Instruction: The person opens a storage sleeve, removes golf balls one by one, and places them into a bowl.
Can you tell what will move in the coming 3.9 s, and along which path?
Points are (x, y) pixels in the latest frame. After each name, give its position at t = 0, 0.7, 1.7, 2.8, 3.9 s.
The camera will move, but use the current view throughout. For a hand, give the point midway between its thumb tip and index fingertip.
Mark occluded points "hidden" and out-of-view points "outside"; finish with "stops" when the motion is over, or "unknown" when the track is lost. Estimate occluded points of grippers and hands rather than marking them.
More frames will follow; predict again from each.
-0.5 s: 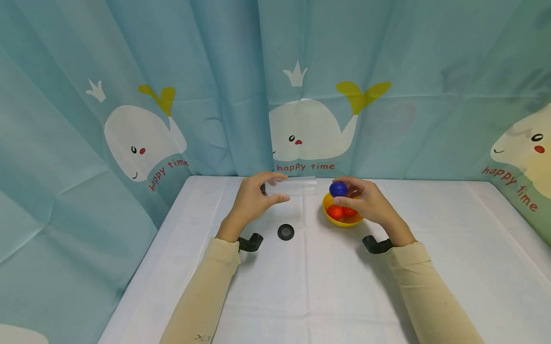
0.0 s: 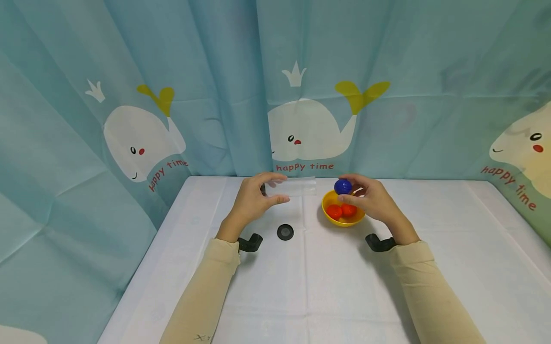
clear plastic storage sleeve: (289, 186) (289, 186) (290, 185) (288, 179) (274, 192)
blue golf ball: (343, 187) (345, 188) (342, 195) (339, 203) (339, 203)
right hand: (339, 189) (342, 189) (339, 197) (346, 189) (352, 189)

